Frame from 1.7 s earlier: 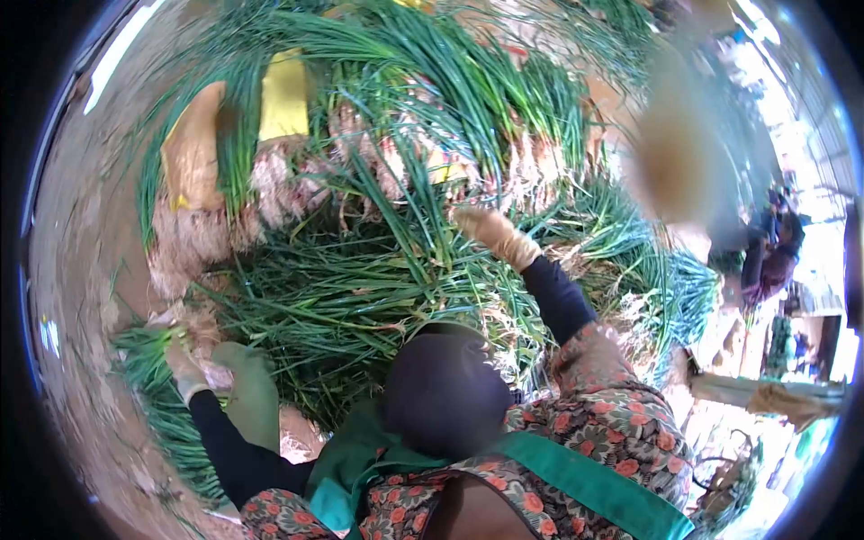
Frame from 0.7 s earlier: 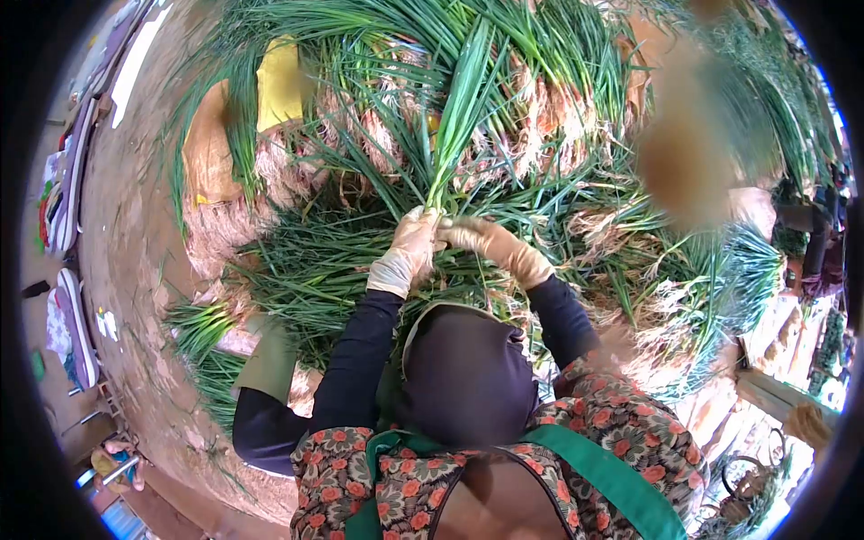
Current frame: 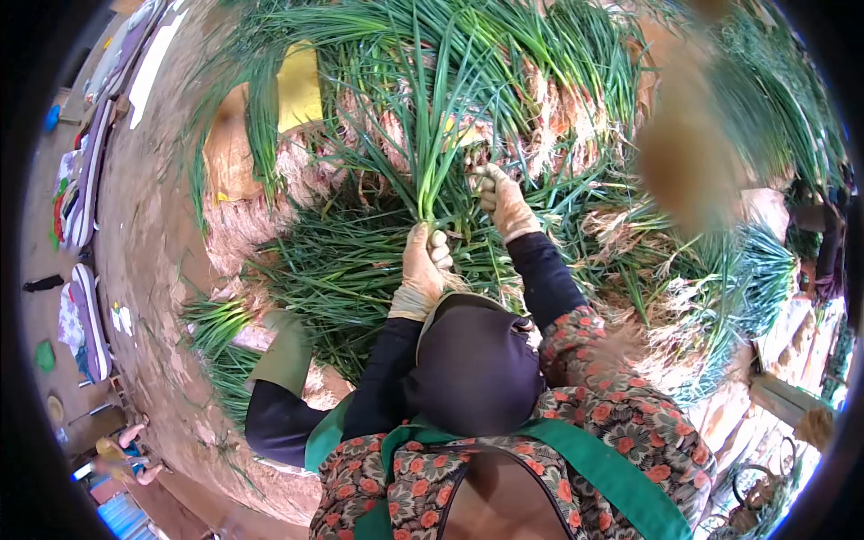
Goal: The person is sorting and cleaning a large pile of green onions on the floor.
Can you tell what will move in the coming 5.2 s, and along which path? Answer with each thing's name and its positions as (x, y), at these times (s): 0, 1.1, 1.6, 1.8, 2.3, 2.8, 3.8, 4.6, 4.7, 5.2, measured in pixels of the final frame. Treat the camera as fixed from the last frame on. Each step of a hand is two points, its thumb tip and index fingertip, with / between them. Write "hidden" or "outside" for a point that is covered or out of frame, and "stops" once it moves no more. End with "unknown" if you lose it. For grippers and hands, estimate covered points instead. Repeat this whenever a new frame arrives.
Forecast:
bunch of green onions: (429, 175) (424, 178) (432, 186) (440, 187) (387, 192) (331, 171) (391, 199) (394, 190) (378, 185) (399, 183)
left hand: (423, 223)/(429, 231) (421, 219)/(437, 227) (420, 225)/(436, 243) (431, 227)/(441, 246) (382, 221)/(410, 220) (346, 203)/(357, 199) (428, 224)/(428, 226) (421, 213)/(426, 211) (406, 207)/(409, 202) (434, 213)/(429, 214)
right hand: (489, 165)/(480, 174) (438, 177)/(420, 193) (425, 197)/(423, 211) (416, 216)/(417, 220) (470, 254)/(483, 242) (491, 236)/(488, 232) (429, 208)/(430, 208) (460, 181)/(456, 187) (473, 180)/(483, 177) (429, 190)/(442, 197)

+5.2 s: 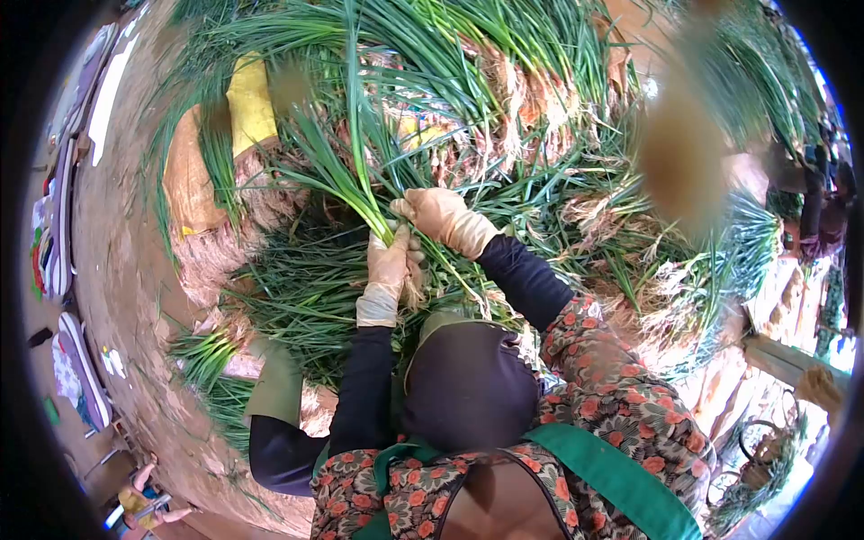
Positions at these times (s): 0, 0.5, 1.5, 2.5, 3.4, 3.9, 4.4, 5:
bunch of green onions: (365, 200) (360, 193) (386, 206) (375, 219) (345, 205) (367, 227) (375, 224) (273, 220)
left hand: (405, 227)/(401, 228) (377, 216)/(395, 207) (406, 224)/(414, 220) (393, 242)/(406, 248) (385, 221)/(387, 211) (405, 247)/(401, 246) (392, 246)/(399, 252) (286, 244)/(309, 213)
right hand: (397, 204)/(412, 208) (474, 149)/(468, 148) (435, 272)/(431, 252) (414, 192)/(404, 197) (438, 172)/(437, 177) (414, 216)/(403, 222) (405, 208)/(392, 212) (498, 137)/(495, 129)

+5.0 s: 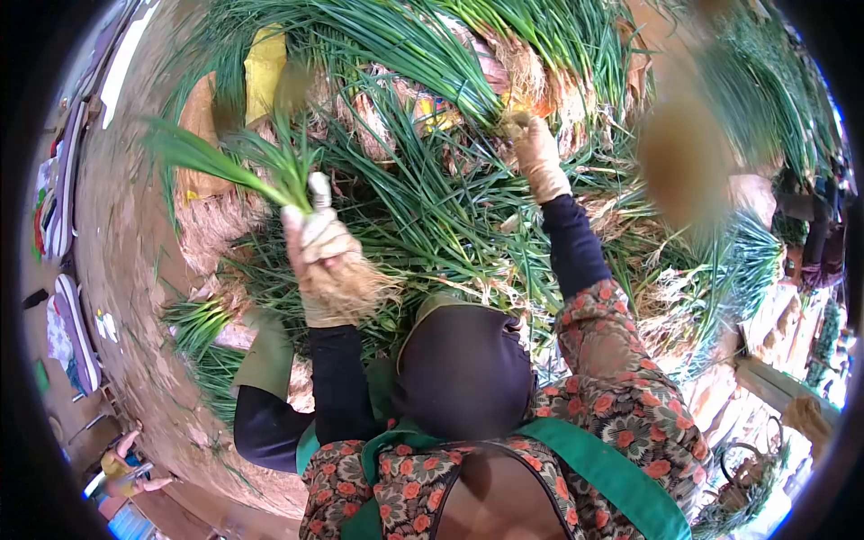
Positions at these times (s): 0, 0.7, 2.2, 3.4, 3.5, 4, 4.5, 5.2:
bunch of green onions: (281, 182) (366, 205) (371, 201) (372, 198) (370, 199) (367, 200) (370, 195) (371, 192)
left hand: (291, 208)/(318, 179) (409, 226)/(411, 222) (410, 221)/(414, 228) (404, 212)/(407, 216) (396, 209)/(402, 212) (374, 217)/(395, 221) (395, 208)/(403, 213) (401, 205)/(406, 204)
right hand: (513, 126)/(511, 118) (407, 180)/(394, 193) (411, 198)/(416, 189) (422, 162)/(412, 161) (430, 162)/(426, 172) (370, 197)/(374, 195) (414, 212)/(423, 210) (437, 210)/(437, 197)

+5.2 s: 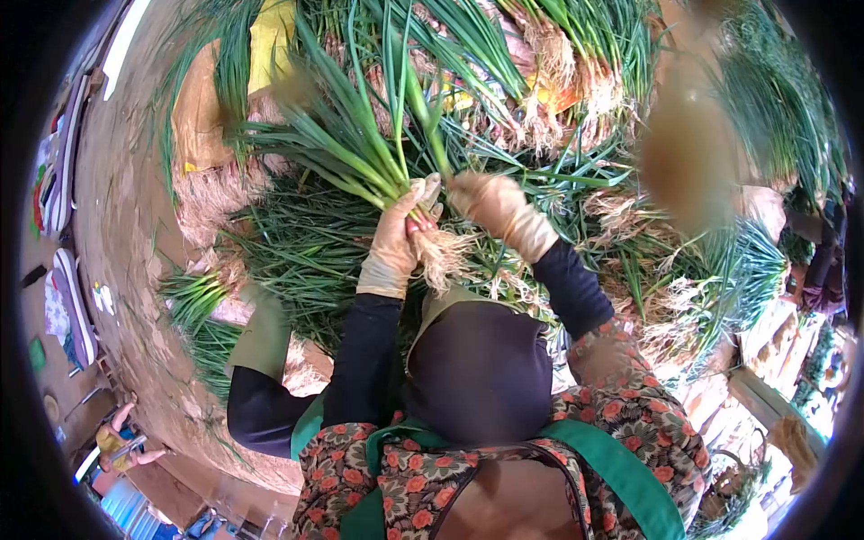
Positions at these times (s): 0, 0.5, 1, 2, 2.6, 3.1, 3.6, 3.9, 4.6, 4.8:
bunch of green onions: (383, 173) (386, 184) (360, 176) (380, 177) (376, 168) (384, 181) (372, 177) (345, 162) (388, 172) (387, 173)
left hand: (416, 189)/(421, 188) (409, 198)/(418, 203) (373, 203)/(392, 208) (417, 201)/(423, 209) (414, 181)/(434, 180) (426, 198)/(434, 203) (395, 199)/(414, 204) (355, 203)/(369, 175) (422, 187)/(434, 193) (425, 194)/(434, 202)
right hand: (454, 197)/(455, 183) (413, 184)/(417, 200) (416, 198)/(422, 203) (407, 170)/(411, 172) (478, 160)/(485, 147) (435, 151)/(434, 163) (405, 180)/(404, 180) (451, 187)/(458, 182) (456, 186)/(447, 198) (430, 146)/(422, 154)

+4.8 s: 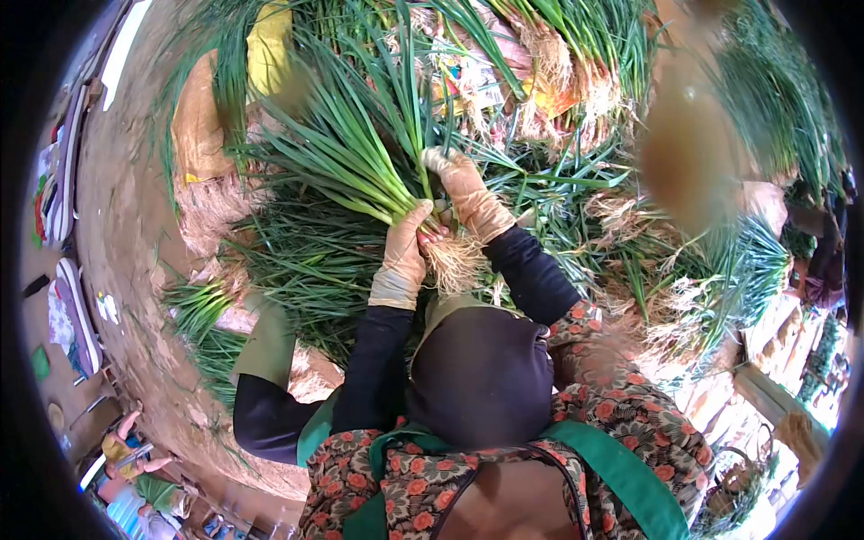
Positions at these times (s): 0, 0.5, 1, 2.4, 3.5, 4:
bunch of green onions: (386, 182) (352, 174) (390, 178) (374, 202) (361, 197) (354, 200)
left hand: (425, 202)/(433, 210) (365, 196)/(394, 175) (417, 197)/(428, 201) (389, 219)/(408, 223) (410, 224)/(412, 227) (400, 233)/(400, 238)
right hand: (428, 154)/(420, 162) (487, 142)/(485, 129) (445, 219)/(442, 212) (412, 200)/(410, 216) (384, 184)/(386, 160) (381, 199)/(378, 176)

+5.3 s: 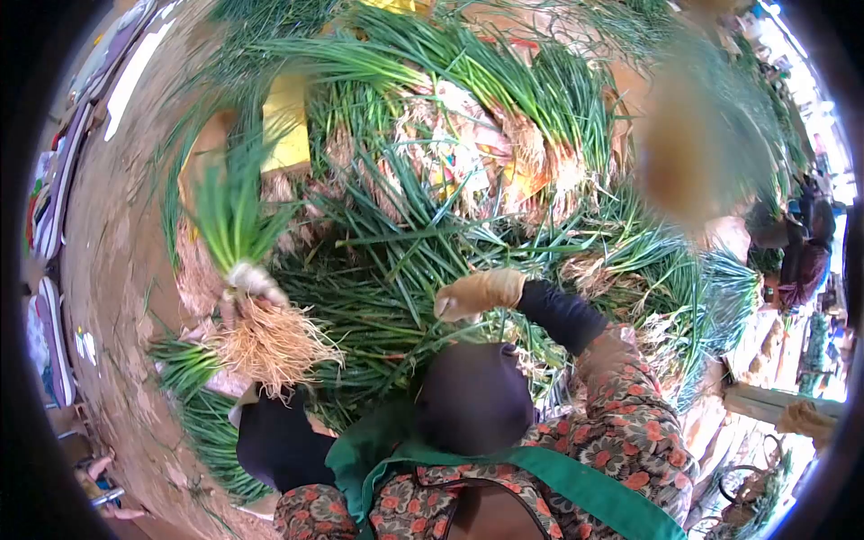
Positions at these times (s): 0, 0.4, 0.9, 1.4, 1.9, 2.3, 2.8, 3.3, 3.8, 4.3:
bunch of green onions: (236, 243) (289, 198) (301, 215) (310, 246) (320, 266) (328, 275) (326, 280) stops
handful of uncleaned green onions: (479, 88) (481, 74) (407, 108) (405, 125) stops
left hand: (240, 284)/(244, 259) (286, 230)/(305, 219) (316, 229)/(326, 216) (335, 259)/(343, 270) (347, 277)/(351, 282) (365, 287)/(375, 290) (357, 291)/(364, 294) (364, 292)/(370, 300) (360, 293)/(367, 301) (353, 295)/(362, 296)
right hand: (449, 290)/(442, 289) (497, 121)/(517, 124) (439, 194)/(426, 161) (420, 216)/(431, 209) (415, 301)/(396, 288) (336, 254)/(347, 248) (388, 247)/(392, 247) (346, 273)/(354, 260) (351, 266)/(353, 260) (381, 201)/(375, 217)

